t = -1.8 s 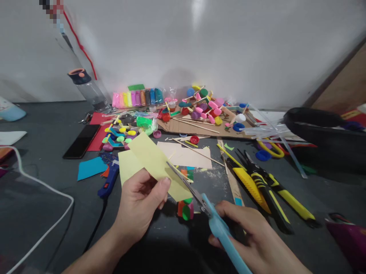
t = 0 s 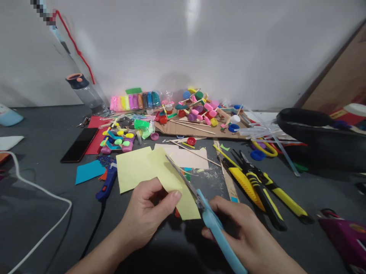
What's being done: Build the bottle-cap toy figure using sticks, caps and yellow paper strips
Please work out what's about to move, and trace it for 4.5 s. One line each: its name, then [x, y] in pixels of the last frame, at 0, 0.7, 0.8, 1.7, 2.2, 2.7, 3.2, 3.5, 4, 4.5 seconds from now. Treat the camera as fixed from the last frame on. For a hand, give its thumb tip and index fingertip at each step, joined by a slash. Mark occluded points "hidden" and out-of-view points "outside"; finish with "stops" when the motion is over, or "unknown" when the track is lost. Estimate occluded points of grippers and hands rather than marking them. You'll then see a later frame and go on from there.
light blue scissors: [202, 206] [203, 207] [204, 207] [204, 207] [214, 177] [214, 179] [212, 176] stops
wide yellow paper strip: [174, 183] [178, 190] [178, 190] [179, 195] [177, 184] [180, 188] [219, 204] [215, 204] [219, 188] [206, 186]
bottle-cap and stick toy figure: [186, 175] [186, 175] [186, 175] [186, 175] [186, 175] [186, 175] [186, 175] [186, 175] [186, 175] [182, 192]
left hand: [180, 190]/[179, 205] [184, 195]/[185, 209] [183, 197]/[185, 209] [184, 199]/[189, 209] [181, 191]/[178, 206] [182, 194]/[182, 200] [167, 171]/[174, 167] [176, 170]/[178, 170] [164, 170]/[163, 177] [183, 189]/[177, 207]
right hand: [197, 223]/[209, 229] [197, 222]/[210, 231] [199, 221]/[211, 232] [200, 223]/[214, 232] [216, 193]/[219, 198] [219, 187]/[222, 190] [213, 190]/[215, 203] [209, 193]/[217, 207] [214, 183]/[227, 204] [203, 183]/[208, 188]

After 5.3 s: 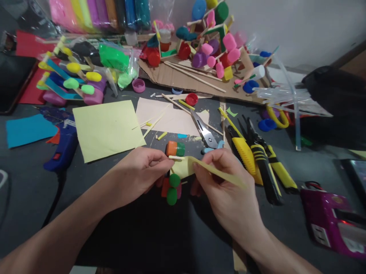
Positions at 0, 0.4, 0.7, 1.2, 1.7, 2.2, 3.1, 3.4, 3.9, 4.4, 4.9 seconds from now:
wide yellow paper strip: [205, 167] [211, 162] [211, 161] [213, 161] [209, 166] [206, 170] [203, 175] [203, 173] [181, 166] [177, 169] [187, 166]
left hand: [178, 162]/[174, 186] [179, 163]/[168, 178] [177, 163]/[166, 176] [179, 163]/[172, 174] [170, 161]/[169, 169] [170, 157]/[162, 169] [174, 163]/[170, 173] [174, 162]/[165, 179] [175, 166]/[161, 171] [174, 167]/[162, 176] [171, 160]/[163, 174]
right hand: [192, 160]/[201, 170] [190, 163]/[191, 183] [188, 164]/[197, 193] [188, 165]/[198, 194] [187, 169]/[190, 187] [194, 166]/[199, 188] [193, 172]/[196, 189] [195, 171]/[196, 185] [191, 165]/[185, 169] [189, 165]/[182, 170] [185, 170]/[177, 170]

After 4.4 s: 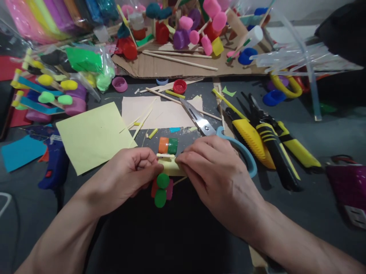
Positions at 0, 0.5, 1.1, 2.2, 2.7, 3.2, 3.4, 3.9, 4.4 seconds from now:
wide yellow paper strip: [173, 167] [183, 162] [183, 163] [185, 166] [180, 162] [162, 164] [163, 164] [171, 168] [171, 168]
left hand: [169, 165]/[159, 176] [165, 159]/[159, 175] [163, 155]/[158, 172] [161, 161]/[158, 169] [160, 164]/[159, 166] [161, 164]/[160, 168] [161, 165]/[156, 167] [160, 159]/[155, 167] [163, 157]/[162, 161]
right hand: [185, 161]/[178, 167] [181, 167]/[173, 167] [179, 170]/[168, 164] [179, 174]/[169, 167] [179, 171]/[171, 170] [177, 173]/[167, 172] [176, 171]/[169, 172] [183, 159]/[180, 167] [181, 159]/[180, 166]

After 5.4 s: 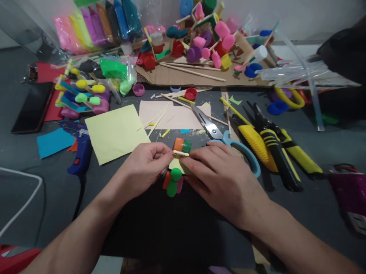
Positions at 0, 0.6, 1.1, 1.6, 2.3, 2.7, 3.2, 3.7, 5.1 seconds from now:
wide yellow paper strip: [177, 164] [180, 165] [178, 164] [175, 164] [177, 164] [177, 164] [178, 165] [178, 165] [200, 151]
bottle-cap and stick toy figure: [178, 165] [178, 164] [178, 164] [177, 164] [178, 164] [178, 164] [178, 164] [177, 165] [181, 156]
left hand: [177, 152]/[167, 168] [175, 160]/[170, 167] [174, 158]/[171, 167] [174, 153]/[173, 161] [171, 157]/[169, 167] [171, 158]/[172, 164] [173, 159]/[171, 171] [172, 163]/[169, 171] [178, 155]/[175, 161]
right hand: [186, 170]/[182, 165] [186, 170]/[178, 164] [186, 172]/[180, 167] [188, 172]/[180, 167] [187, 173]/[179, 166] [187, 172]/[179, 168] [186, 173]/[182, 171] [187, 175]/[178, 165] [198, 164]/[188, 168]

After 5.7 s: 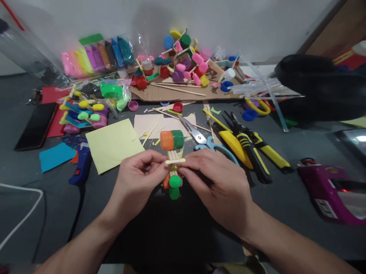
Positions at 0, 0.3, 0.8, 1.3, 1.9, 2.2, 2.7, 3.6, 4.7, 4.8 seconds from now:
wide yellow paper strip: [178, 166] [178, 166] [176, 164] [178, 168] [165, 152] [176, 168] [174, 165] [166, 151] stops
bottle-cap and stick toy figure: [173, 161] [174, 160] [174, 159] [176, 160] [175, 160] [174, 159] [171, 158] [177, 161] [180, 162] [182, 162]
left hand: [173, 164]/[169, 167] [174, 164]/[169, 166] [174, 162]/[169, 165] [176, 164]/[171, 167] [171, 162]/[169, 166] [169, 162]/[168, 166] [171, 159]/[165, 162] [174, 160]/[172, 168] [175, 162]/[175, 172] [175, 163]/[175, 173]
right hand: [181, 166]/[175, 168] [180, 164]/[178, 166] [181, 161]/[177, 163] [181, 161]/[178, 165] [180, 163]/[182, 170] [181, 161]/[177, 165] [181, 165]/[174, 171] [179, 164]/[183, 175] [182, 162]/[182, 169] [182, 164]/[181, 169]

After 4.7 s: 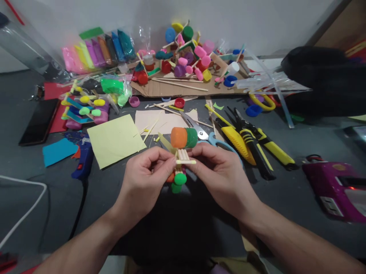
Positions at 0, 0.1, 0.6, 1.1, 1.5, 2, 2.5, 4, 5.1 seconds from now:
wide yellow paper strip: [168, 145] [167, 143] [168, 146] [161, 149] [171, 151] [163, 149] [161, 160] [182, 183] [197, 171]
bottle-cap and stick toy figure: [182, 157] [183, 157] [183, 158] [183, 157] [191, 153] [195, 154] [191, 156] [186, 160] [177, 161]
left hand: [176, 157]/[176, 167] [176, 158]/[176, 168] [175, 159]/[175, 170] [180, 157]/[179, 167] [162, 146]/[158, 149] [191, 158]/[194, 151] [183, 157]/[179, 161] [193, 158]/[180, 160] [181, 160]/[175, 157]
right hand: [184, 157]/[183, 163] [183, 158]/[182, 163] [177, 160]/[180, 162] [175, 162]/[183, 160] [184, 154]/[187, 151] [186, 155]/[188, 150] [180, 162]/[189, 156] [177, 163]/[191, 165] [196, 144]/[183, 170]

